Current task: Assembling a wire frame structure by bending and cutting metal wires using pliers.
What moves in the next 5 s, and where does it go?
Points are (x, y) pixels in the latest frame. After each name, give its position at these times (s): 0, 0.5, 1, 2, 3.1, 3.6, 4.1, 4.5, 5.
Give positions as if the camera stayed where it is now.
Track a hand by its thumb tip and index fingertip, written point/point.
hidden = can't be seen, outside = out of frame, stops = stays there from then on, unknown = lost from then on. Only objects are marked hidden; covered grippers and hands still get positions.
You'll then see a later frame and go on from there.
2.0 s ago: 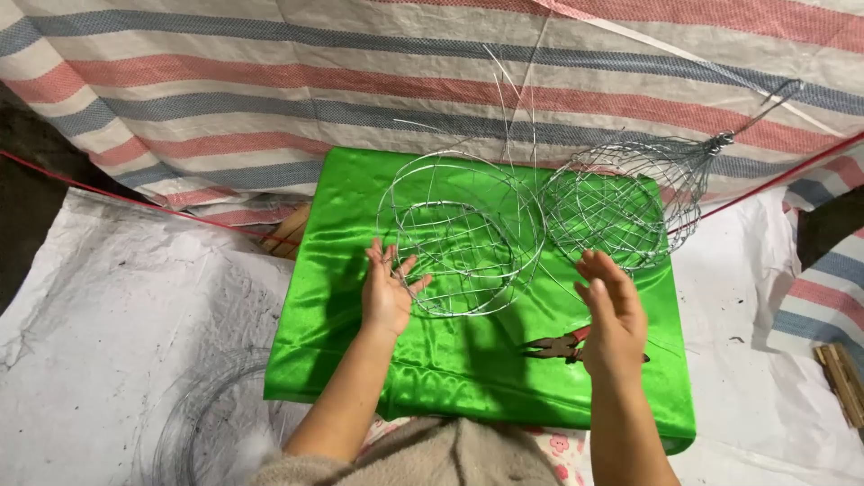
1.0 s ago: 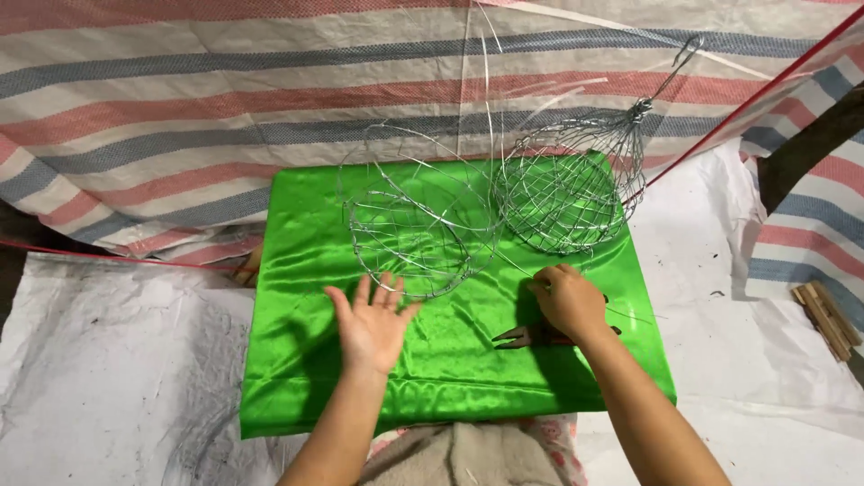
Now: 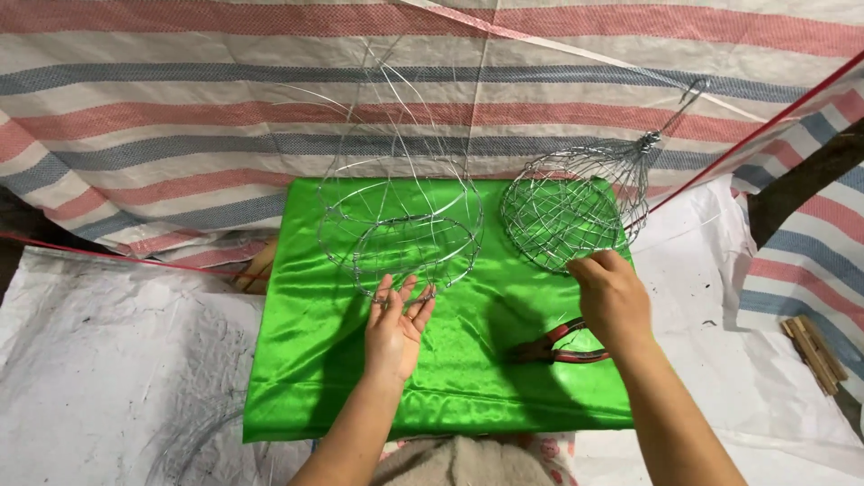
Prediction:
unfinished wire basket frame: (402, 223) (432, 240) (428, 237) (434, 237) (450, 193) (444, 213) (442, 218) (441, 229) (433, 228)
loose wire strand: (567, 274) (500, 265) (494, 269) (487, 272) (503, 251) (536, 248) (562, 227) (493, 212) (479, 197)
left hand: (389, 294)/(389, 278) (429, 312)/(443, 307) (435, 313)/(447, 305) (437, 317)/(447, 317) (463, 263)/(458, 253) (455, 269)/(456, 263) (465, 283)/(460, 268) (468, 303)/(462, 292) (462, 306)/(453, 301)
right hand: (575, 269)/(571, 267) (495, 308)/(487, 307) (497, 292)/(479, 292) (486, 294)/(479, 299) (481, 282)/(495, 279) (493, 294)/(510, 291) (505, 299)/(531, 298) (473, 226)/(477, 212) (456, 222)/(456, 221)

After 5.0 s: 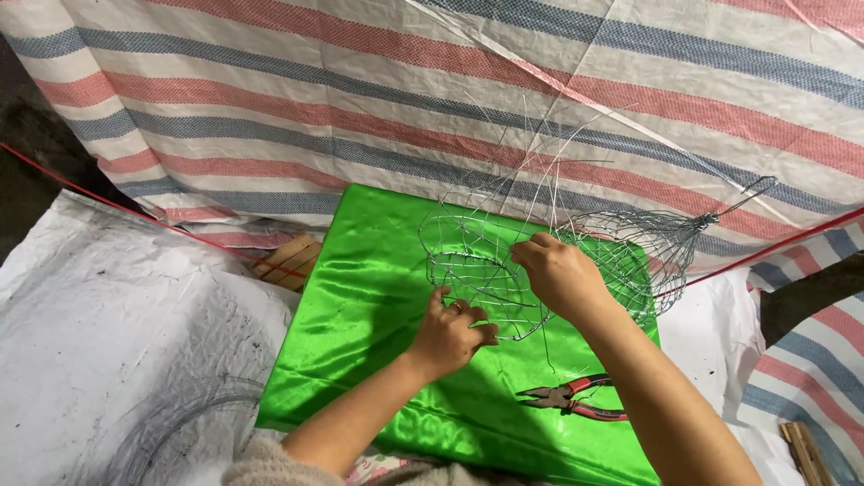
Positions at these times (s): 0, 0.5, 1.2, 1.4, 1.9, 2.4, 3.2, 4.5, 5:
unfinished wire basket frame: (486, 259) (487, 259) (485, 216) (494, 224) (510, 274) (512, 268) (506, 257) (493, 271) (493, 277)
loose wire strand: (543, 240) (547, 240) (628, 264) (628, 288) (592, 345) (540, 335) (548, 367) (503, 328) hidden
left hand: (501, 340)/(491, 333) (501, 340)/(493, 332) (488, 278)/(486, 277) (480, 280)/(478, 280) (479, 333)/(486, 336) (511, 336)/(509, 331) (495, 316)/(498, 316) (495, 307)/(518, 285) (516, 349)/(486, 315)
right hand: (516, 258)/(515, 258) (525, 258)/(507, 247) (588, 278)/(584, 259) (582, 303)/(576, 284) (513, 360)/(533, 330) (530, 339)/(533, 323) (539, 348)/(552, 310) (501, 342)/(503, 330) (508, 359)/(515, 341)

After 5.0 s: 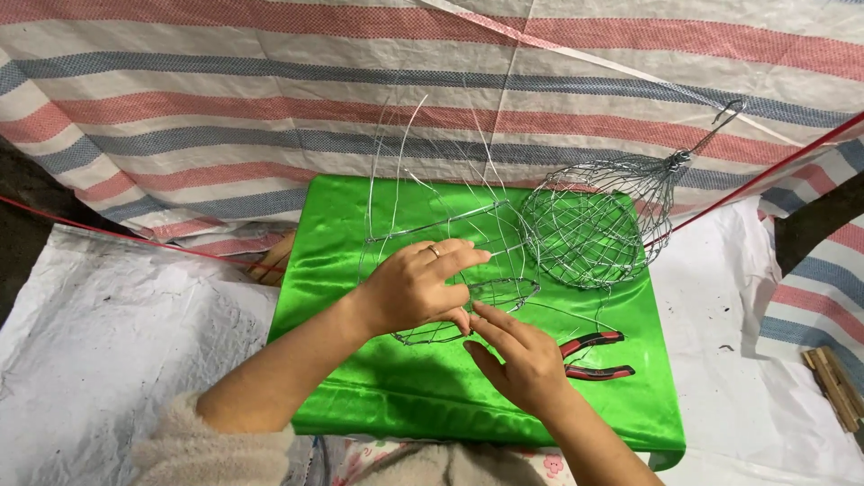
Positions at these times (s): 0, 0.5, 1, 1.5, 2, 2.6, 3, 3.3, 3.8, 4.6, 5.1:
red and black pliers: (578, 358) (566, 360) (565, 364) (528, 406) (478, 370) (478, 360) (482, 363) (492, 362) (493, 368) (491, 367) (499, 370)
left hand: (479, 328)/(445, 298) (466, 330)/(433, 296) (470, 322)/(439, 293) (477, 309)/(443, 294) (474, 312)/(438, 297) (472, 313)/(442, 305) (475, 319)/(442, 307) (482, 319)/(447, 306) (489, 322)/(456, 309) (480, 326)/(456, 320) (484, 328)/(454, 317)
right hand: (476, 338)/(478, 320) (557, 395)/(573, 341) (558, 381)/(569, 360) (520, 421)/(490, 420) (469, 390)/(463, 363) (463, 380)/(460, 363) (465, 381)/(471, 371) (479, 376)/(485, 370) (485, 390)/(471, 370) (481, 388)/(479, 387) (491, 381)/(491, 381)

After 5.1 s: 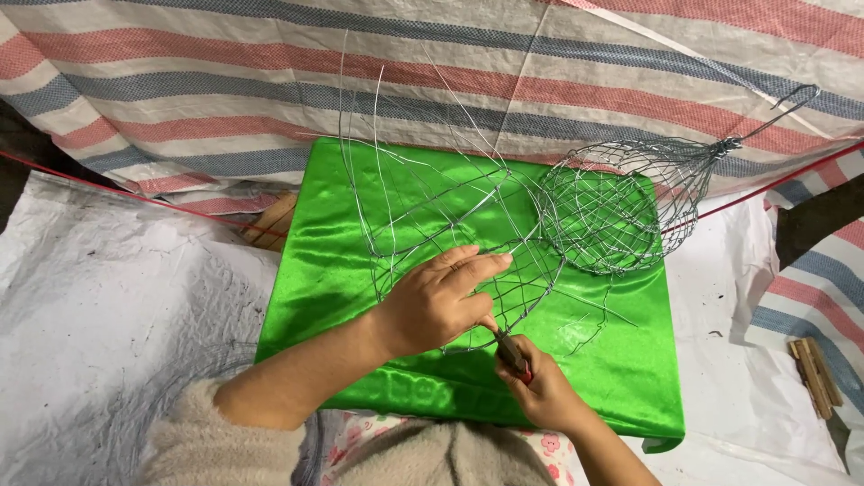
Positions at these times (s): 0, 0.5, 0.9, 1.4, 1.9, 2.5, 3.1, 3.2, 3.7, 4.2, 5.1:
unfinished wire basket frame: (462, 243) (454, 238) (447, 235) (431, 227) (410, 221) (398, 234) (394, 237) (393, 237) (396, 240) (397, 239) (411, 225)
red and black pliers: (514, 359) (547, 360) (534, 352) (515, 327) (529, 348) (478, 356) (478, 351) (480, 351) (487, 355) (495, 331) (548, 326)
left hand: (508, 320)/(476, 306) (520, 303)/(486, 299) (509, 301)/(471, 294) (502, 296)/(465, 295) (475, 288)/(466, 285) (472, 306)/(474, 293) (476, 311)/(477, 299) (476, 311)/(478, 299) (480, 316)/(480, 305) (478, 315)/(479, 300) (464, 302)/(473, 299)
right hand: (502, 368)/(502, 367) (533, 379)/(533, 369) (512, 356)/(506, 331) (483, 320)/(482, 324) (503, 353)/(493, 331) (462, 366)/(455, 347) (458, 357)/(458, 334) (459, 358)/(460, 327) (469, 361)/(471, 335) (478, 340)/(482, 323) (546, 348)/(545, 321)

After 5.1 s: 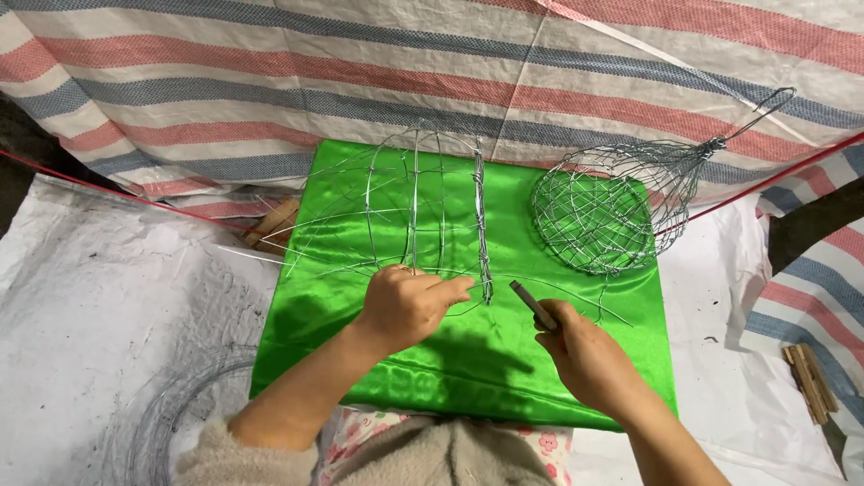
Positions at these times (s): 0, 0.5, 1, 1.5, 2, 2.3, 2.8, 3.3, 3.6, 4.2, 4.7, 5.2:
unfinished wire basket frame: (412, 216) (424, 214) (428, 216) (448, 216) (476, 212) (502, 228) (497, 238) (495, 236) (495, 230) (494, 244) (473, 240) (422, 209)
red and black pliers: (543, 316) (529, 304) (524, 307) (554, 312) (536, 346) stops
left hand: (462, 290)/(471, 287) (458, 292)/(468, 288) (457, 301)/(469, 297) (480, 290)/(485, 278) (484, 265)/(508, 276) (487, 291)/(522, 300) (492, 299)/(479, 291) (496, 312)/(485, 306) (485, 279)/(481, 252) (433, 289)/(447, 253) (384, 235)/(397, 235) (310, 220)/(333, 215)
right hand: (541, 338)/(540, 313) (531, 320)/(533, 299) (526, 317)/(529, 299) (556, 332)/(554, 309) (528, 359)/(527, 323) (577, 291)/(598, 250) (547, 296)/(545, 302) (550, 317)/(541, 317) (548, 311)/(547, 302) (571, 325)/(573, 320) (572, 308)/(595, 260) (478, 313)/(473, 302)

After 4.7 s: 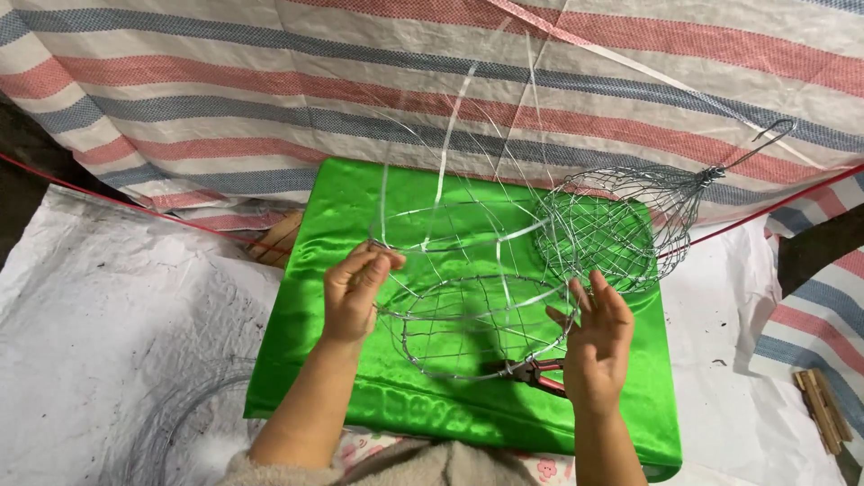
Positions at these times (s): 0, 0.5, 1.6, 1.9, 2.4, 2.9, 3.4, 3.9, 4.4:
unfinished wire basket frame: (473, 270) (422, 238) (425, 237) (436, 259) (450, 261) (445, 254) (437, 248) (444, 250) (444, 249)
loose wire strand: hidden hidden (527, 370) (576, 384) (588, 245) (504, 229) (510, 223) (511, 215) (509, 223)
left hand: (384, 264)/(397, 263) (311, 247)/(334, 243) (302, 247)/(323, 246) (387, 250)/(398, 255) (418, 252)/(415, 255) (410, 238)/(399, 230) (477, 339)/(458, 318) (477, 339)/(451, 330) (478, 332)/(456, 323)
right hand: (573, 341)/(597, 293) (479, 339)/(474, 328) (538, 356)/(535, 350) (621, 363)/(609, 350) (572, 287)/(571, 272) (491, 236)/(509, 196) (506, 211)/(533, 166) (508, 207)/(526, 166) (507, 199)/(526, 159)

